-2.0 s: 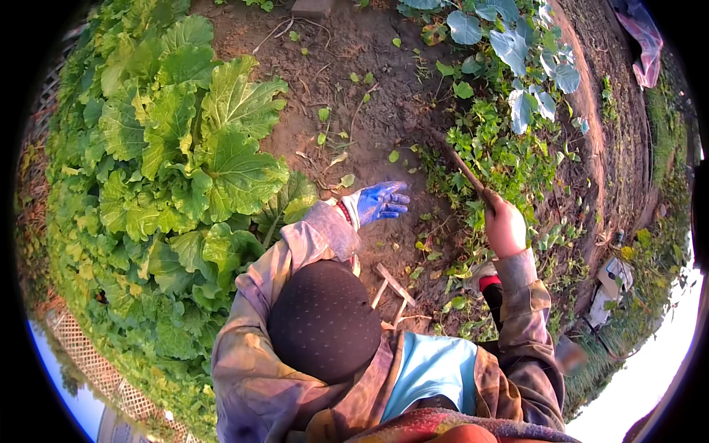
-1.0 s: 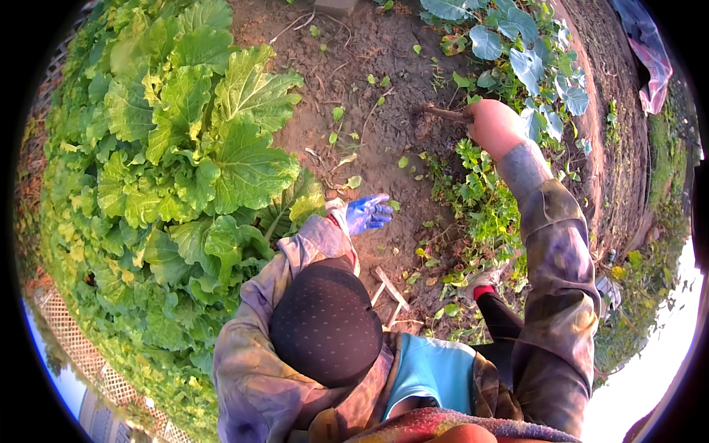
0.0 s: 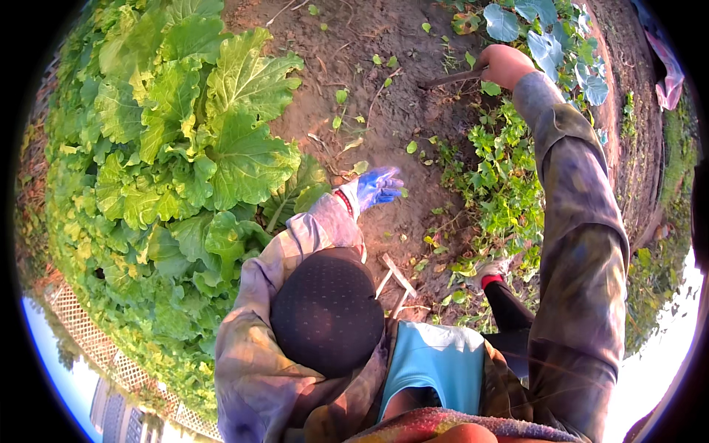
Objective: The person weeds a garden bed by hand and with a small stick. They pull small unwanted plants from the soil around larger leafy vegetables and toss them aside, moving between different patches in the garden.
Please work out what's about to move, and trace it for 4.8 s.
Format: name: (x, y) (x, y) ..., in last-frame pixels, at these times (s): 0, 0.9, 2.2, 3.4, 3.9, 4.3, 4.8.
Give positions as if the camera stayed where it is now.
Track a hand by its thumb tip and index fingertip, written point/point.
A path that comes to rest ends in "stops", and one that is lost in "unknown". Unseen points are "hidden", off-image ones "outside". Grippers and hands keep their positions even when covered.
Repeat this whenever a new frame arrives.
wooden stick: (455, 79) (429, 87) (379, 148) (312, 168) (321, 164) (307, 149) (293, 145)
seedling with round green leaves: hidden hidden hidden hidden (433, 253) (449, 210) (437, 109)
left hand: (387, 172)/(397, 171) (378, 168)/(387, 168) (391, 151)/(410, 143) (325, 172)/(331, 160) (331, 165)/(340, 153) (318, 152)/(320, 144) (303, 153)/(307, 146)
right hand: (487, 76)/(480, 69) (450, 90)/(448, 88) (428, 217)/(430, 183) (425, 224)/(441, 215) (436, 234)/(434, 227) (453, 188)/(443, 178) (428, 84)/(424, 81)

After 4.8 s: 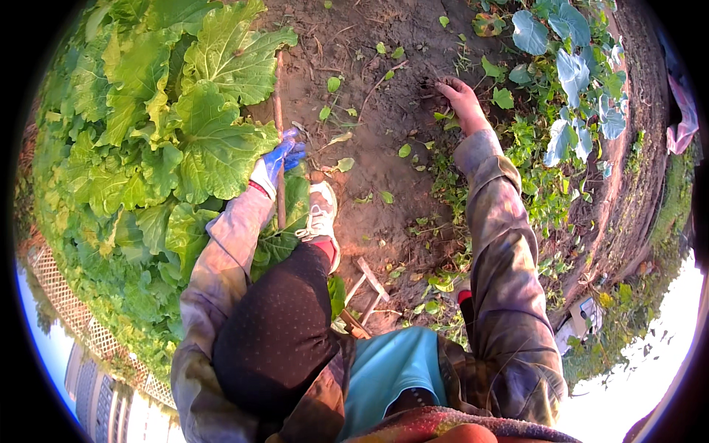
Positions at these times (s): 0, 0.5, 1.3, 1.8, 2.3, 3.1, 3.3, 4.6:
wooden stick: (279, 131) (274, 139) (280, 140) (281, 144) (294, 137) (274, 152) (276, 152) (319, 131)
seedling with round green leaves: (443, 112) (434, 103) (438, 101) (444, 100) (450, 97) (448, 87) stops
left hand: (289, 141)/(294, 133) (284, 140)/(289, 135) (290, 141)/(297, 134) (292, 145)/(297, 137) (306, 139)/(312, 132) (283, 156)/(290, 148) (286, 153)/(292, 144) (329, 134)/(344, 124)
right hand: (438, 84)/(435, 80) (429, 90)/(436, 74) (434, 91)/(437, 75) (429, 82)/(427, 82) (429, 88)/(432, 81) (452, 67)/(460, 69) (454, 68)/(465, 72) (409, 221)/(407, 207)

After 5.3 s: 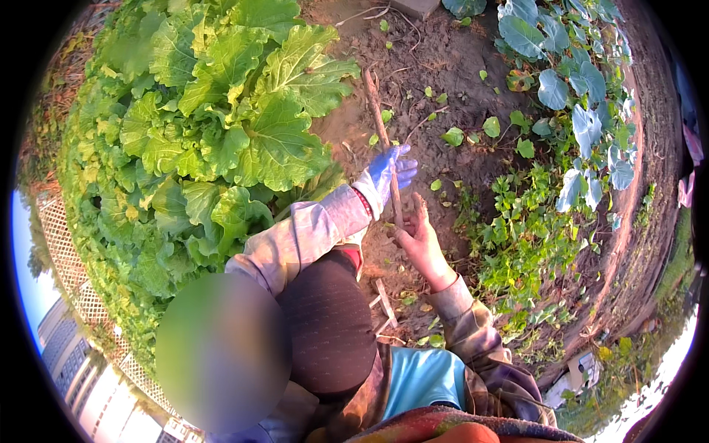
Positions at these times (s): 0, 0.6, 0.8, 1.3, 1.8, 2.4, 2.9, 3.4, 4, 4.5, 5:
wooden stick: (385, 146) (401, 112) (397, 89) hidden hidden hidden hidden hidden (347, 73) (331, 54) (323, 58)
left hand: (397, 146)/(408, 148) (410, 153)/(404, 132) (403, 130)/(374, 90) (395, 84)/(390, 63) (408, 87)/(406, 70) (397, 93)/(400, 79) (393, 83)/(399, 73) (366, 86)/(374, 78) (371, 70)/(377, 59) (345, 47)/(351, 41) (340, 43)/(352, 33)
right hand: (397, 230)/(414, 196) (441, 154)/(444, 132) (419, 106)/(426, 96) (329, 62)/(330, 59) (381, 81)/(377, 69) (360, 87)/(354, 78) (348, 53)/(350, 56) (342, 82)/(335, 65) (476, 258)/(480, 246) (433, 300)/(438, 293) (458, 289)/(458, 289)

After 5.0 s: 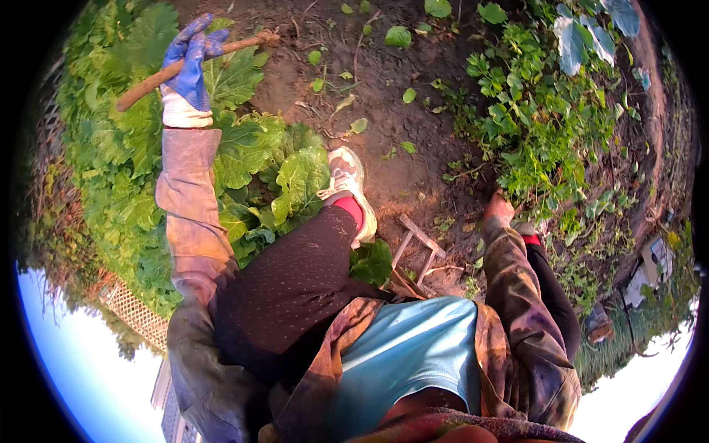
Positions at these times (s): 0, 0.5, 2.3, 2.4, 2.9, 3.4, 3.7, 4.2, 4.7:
wooden stick: (194, 61) (174, 106) (259, 133) (275, 128) (285, 114) (264, 119) (266, 125) (274, 101) (233, 75)
small seedling with muddy roots: hidden hidden hidden hidden hidden hidden (466, 192) (472, 184) (452, 168)
left hand: (196, 40)/(204, 22) (189, 78)/(187, 58) (284, 156)/(278, 132) (303, 141)/(295, 120) (316, 131)/(306, 120) (306, 140)/(299, 130) (302, 141)/(295, 128) (310, 105)/(308, 103) (275, 88)/(266, 78)
right hand: (494, 194)/(495, 194) (484, 200)/(496, 190) (462, 206)/(470, 196) (464, 203)/(472, 194) (475, 200)/(483, 187) (462, 201)/(466, 188) (461, 201)/(466, 188) (466, 196)/(471, 184) (448, 176)/(453, 164)

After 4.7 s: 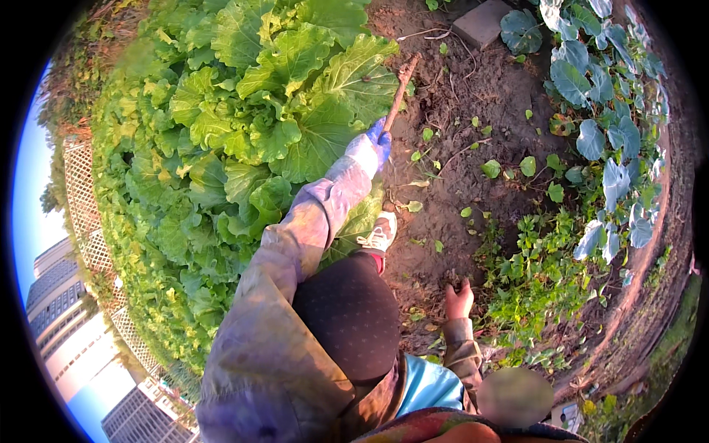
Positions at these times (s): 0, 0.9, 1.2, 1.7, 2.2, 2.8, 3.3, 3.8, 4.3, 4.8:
wooden stick: (394, 110) (397, 81) stops
small seedling with muddy roots: (455, 280) (455, 132) (437, 124) (432, 129) (433, 124) (426, 120) (427, 125) (420, 111) (425, 115) (431, 133)
left hand: (387, 136)/(385, 121) (392, 123)/(395, 106) (415, 114)/(421, 106) (421, 103)/(426, 92) (431, 132)/(423, 130) (425, 122)/(432, 123) (419, 125)/(427, 119) (416, 105)/(421, 106) (418, 112)/(426, 107) (397, 114)/(407, 113)
right hand: (449, 285)/(457, 278) (457, 135)/(455, 128) (443, 128)/(442, 114) (444, 130)/(455, 115) (442, 122)/(443, 107) (437, 119)/(427, 106) (442, 124)/(443, 115) (431, 108)/(430, 99) (434, 128)/(433, 109) (446, 161)/(454, 148)

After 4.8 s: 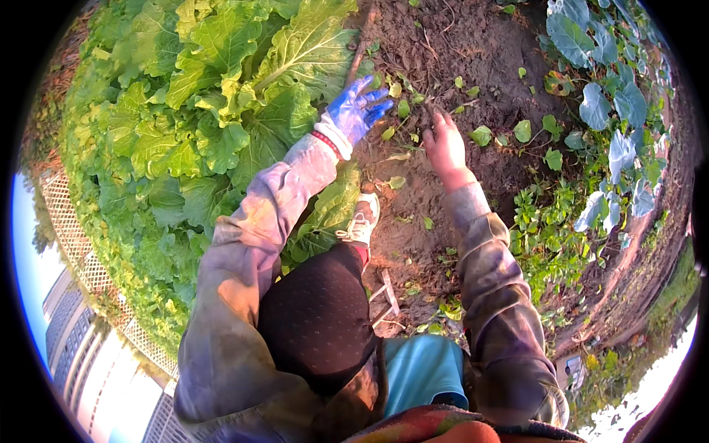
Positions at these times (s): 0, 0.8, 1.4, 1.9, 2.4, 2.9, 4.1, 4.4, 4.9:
small seedling with pale leaves: hidden hidden hidden hidden (441, 323) (420, 280) (428, 258) (428, 274) (438, 277)
left hand: (361, 84)/(373, 79) (372, 237)/(382, 210) (358, 225)/(376, 211) (352, 215)/(369, 209) (364, 194)/(374, 185) (384, 147)/(381, 132) (378, 152)/(384, 134) (381, 150)/(384, 143) (361, 145)/(358, 144)
right hand: (425, 128)/(433, 112) (419, 294)/(420, 285) (488, 286)/(484, 286) (484, 283)/(479, 280) (469, 307)/(464, 302) (427, 271)/(431, 262) (434, 240)/(452, 227) (428, 291)/(435, 275) (439, 292)/(445, 277)

